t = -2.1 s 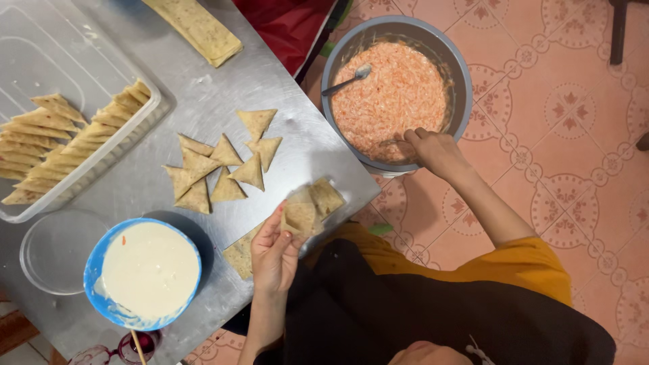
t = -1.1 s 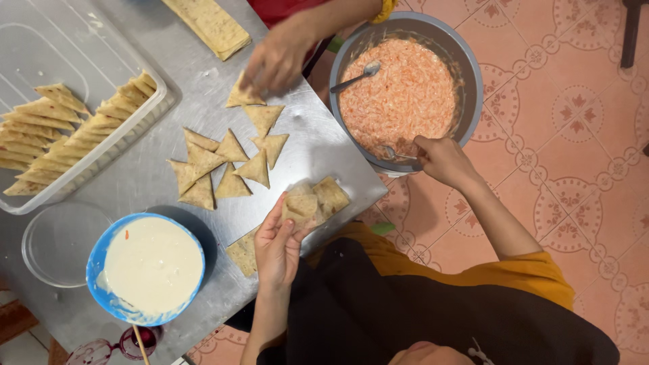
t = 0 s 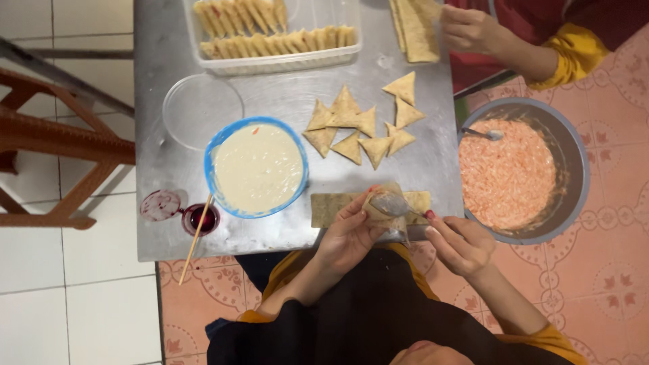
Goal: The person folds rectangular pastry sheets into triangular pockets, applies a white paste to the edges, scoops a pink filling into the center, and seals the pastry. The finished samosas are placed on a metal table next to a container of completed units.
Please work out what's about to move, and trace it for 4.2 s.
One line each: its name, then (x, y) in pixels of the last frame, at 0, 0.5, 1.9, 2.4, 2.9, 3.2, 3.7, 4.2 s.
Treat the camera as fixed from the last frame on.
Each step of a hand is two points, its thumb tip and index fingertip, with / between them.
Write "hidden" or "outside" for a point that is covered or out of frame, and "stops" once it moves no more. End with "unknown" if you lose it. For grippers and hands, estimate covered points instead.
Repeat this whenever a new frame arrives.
metal spoon: (400, 208) (402, 211) (473, 215) stops
pale folded pastry pocket: (383, 208) (374, 203) (328, 209) (301, 212) (283, 225) (262, 232) (290, 221) (302, 241)
left hand: (364, 211)/(376, 188) (359, 219)/(363, 191) (323, 216)/(324, 197) (309, 227)/(304, 212) (275, 236)/(268, 212) (257, 241)/(251, 218) (284, 229)/(278, 210) (302, 223)/(288, 197)
right hand: (437, 229)/(433, 227) (433, 220)/(435, 202) (366, 238)/(362, 206) (330, 235)/(321, 200) (288, 179)/(260, 177) (271, 173)/(239, 176) (327, 208)/(320, 173) (323, 244)/(303, 241)

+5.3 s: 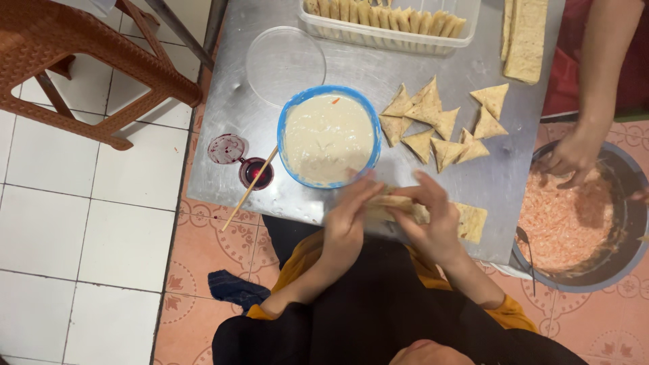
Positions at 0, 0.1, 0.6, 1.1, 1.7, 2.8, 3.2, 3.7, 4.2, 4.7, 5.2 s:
pale folded pastry pocket: (389, 206) (399, 201) (368, 205) (363, 207) (380, 213) (318, 193) (339, 197) (352, 200) (355, 205) (347, 200) (371, 210)
left hand: (361, 206)/(379, 182) (361, 209)/(368, 204) (363, 200)/(383, 196) (356, 216)/(368, 204) (353, 220)/(370, 205) (307, 198)/(311, 180) (333, 201)/(337, 179) (348, 202)/(354, 182) (351, 209)/(358, 190) (345, 211)/(323, 161) (364, 204)/(350, 158)
right hand: (388, 212)/(418, 175) (395, 206)/(419, 184) (409, 206)/(394, 205) (402, 182)/(413, 153) (385, 223)/(415, 170) (359, 155)/(338, 151) (367, 174)/(337, 174) (380, 190)/(364, 194) (384, 176)/(376, 150) (347, 218)/(359, 219) (389, 220)/(403, 179)

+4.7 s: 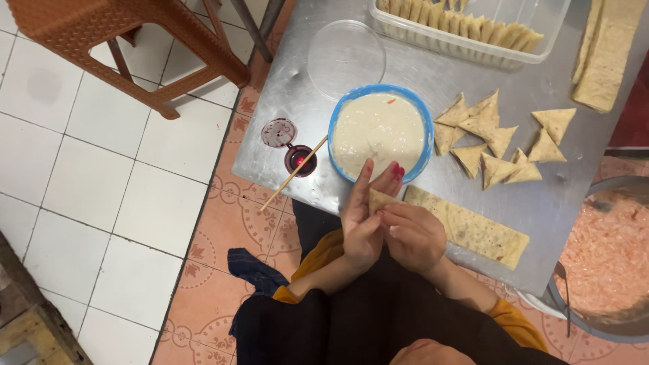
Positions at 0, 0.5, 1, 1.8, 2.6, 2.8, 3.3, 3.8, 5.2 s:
metal spoon: (565, 287) (565, 287) (565, 287) (565, 287) (565, 287) (565, 287) (565, 287) (565, 287) (576, 272)
pale folded pastry pocket: (382, 202) (405, 215) (515, 149) (502, 108) stops
lightly speckled pastry sheet: (467, 227) (467, 227) (467, 227) (496, 203) (545, 261) (577, 241) (599, 237) (606, 243) (616, 288)
left hand: (383, 212)/(369, 159) (404, 208)/(394, 159) (417, 213)/(422, 177) (434, 217)/(426, 211) (478, 280)/(489, 276) (478, 260)/(510, 261) (481, 246)/(493, 232) (485, 231)/(489, 192) (496, 286)/(529, 273)
right hand: (383, 219)/(397, 222) (426, 228)/(447, 189) (509, 146)/(542, 131) (441, 216)/(452, 205) (511, 275)/(536, 255) (535, 265)/(557, 247) (516, 258)/(558, 228) (500, 261)/(534, 230) (580, 284)/(617, 283)

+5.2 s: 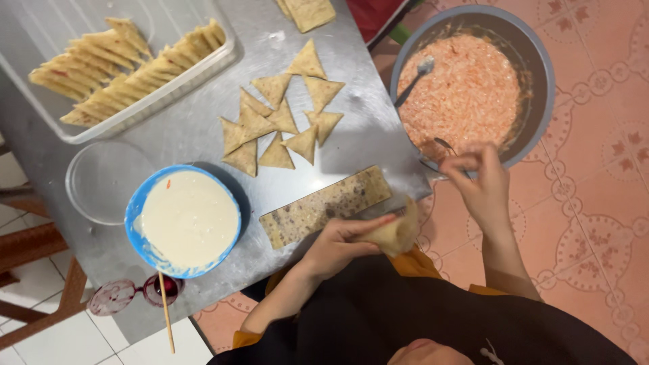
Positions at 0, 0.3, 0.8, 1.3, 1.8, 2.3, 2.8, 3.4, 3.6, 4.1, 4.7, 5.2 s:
metal spoon: (447, 148) (450, 148) (442, 149) (444, 158) (434, 150) (438, 152) (418, 164) (452, 143) (437, 165) (432, 196) stops
lightly speckled pastry sheet: (396, 231) (353, 200) (344, 186) (345, 185) (347, 188) (359, 185) (397, 171) (356, 184) (352, 195) (309, 221) (262, 251) (231, 272)
left hand: (378, 250)/(390, 216) (343, 220)/(334, 180) (329, 202)/(324, 175) (331, 199)/(328, 174) (334, 200)/(333, 175) (347, 193)/(344, 168) (373, 179)/(377, 153) (333, 200)/(342, 174) (334, 207)/(333, 177) (303, 238)/(297, 213) (261, 257)/(257, 234) (224, 283)/(212, 262)
right hand: (439, 175)/(457, 153) (472, 160)/(477, 149) (470, 164)/(469, 153) (470, 165)/(470, 158) (463, 158)/(463, 149) (468, 163)/(467, 154) (442, 180)/(452, 180) (472, 163)/(480, 147) (438, 168)/(442, 145) (337, 251)/(317, 231) (282, 280)/(255, 258) (194, 255)/(164, 242)

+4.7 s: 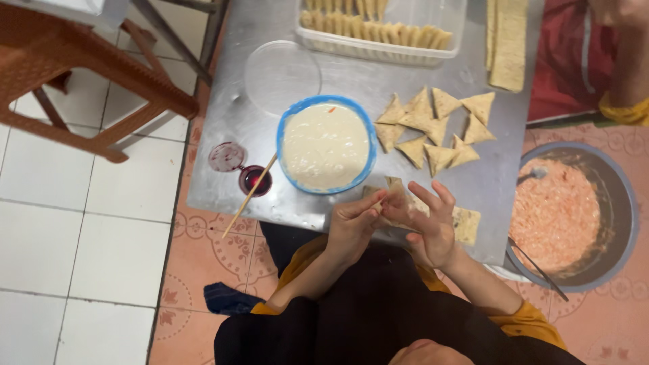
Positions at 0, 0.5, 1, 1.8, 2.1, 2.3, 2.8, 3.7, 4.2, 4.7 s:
lightly speckled pastry sheet: (393, 203) (338, 203) (346, 204) (350, 236) (360, 227) (357, 225) (362, 225) (345, 212) (359, 217) (351, 212)
left hand: (377, 208)/(385, 190) (329, 206)/(327, 184) (338, 206)/(340, 189) (343, 217)/(346, 188) (358, 219)/(351, 183) (354, 216)/(336, 175) (348, 204)/(373, 218) (343, 223)/(355, 204) (346, 231)/(362, 212) (337, 223)/(335, 205)
right hand: (407, 234)/(401, 202) (326, 168)/(314, 142) (376, 180)/(346, 173) (365, 231)/(354, 222) (368, 207)/(389, 161) (364, 207)/(386, 159) (362, 219)/(367, 207) (374, 186)/(390, 159) (377, 235)/(393, 172) (367, 222)/(382, 183)

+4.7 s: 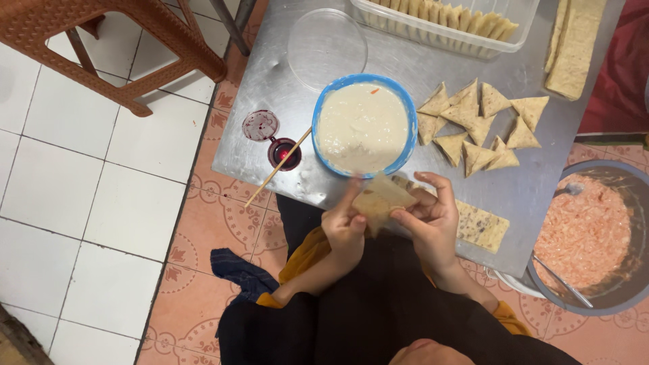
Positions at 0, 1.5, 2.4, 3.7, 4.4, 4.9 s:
lightly speckled pastry sheet: (381, 203) (394, 202) (398, 209) (449, 72) stops
dark-spotted pastry sheet: (474, 224) (474, 224) (474, 224) (474, 224) (548, 183) (555, 178)
left hand: (366, 211)/(365, 192) (388, 203)/(388, 167) (399, 196)/(391, 157) (404, 205)/(396, 189) (427, 212)/(414, 205) (414, 206)/(409, 197)
right hand: (395, 215)/(417, 178) (406, 192)/(419, 173) (419, 221)/(430, 194) (410, 212)/(426, 197) (423, 213)/(441, 199) (437, 218)/(463, 199)

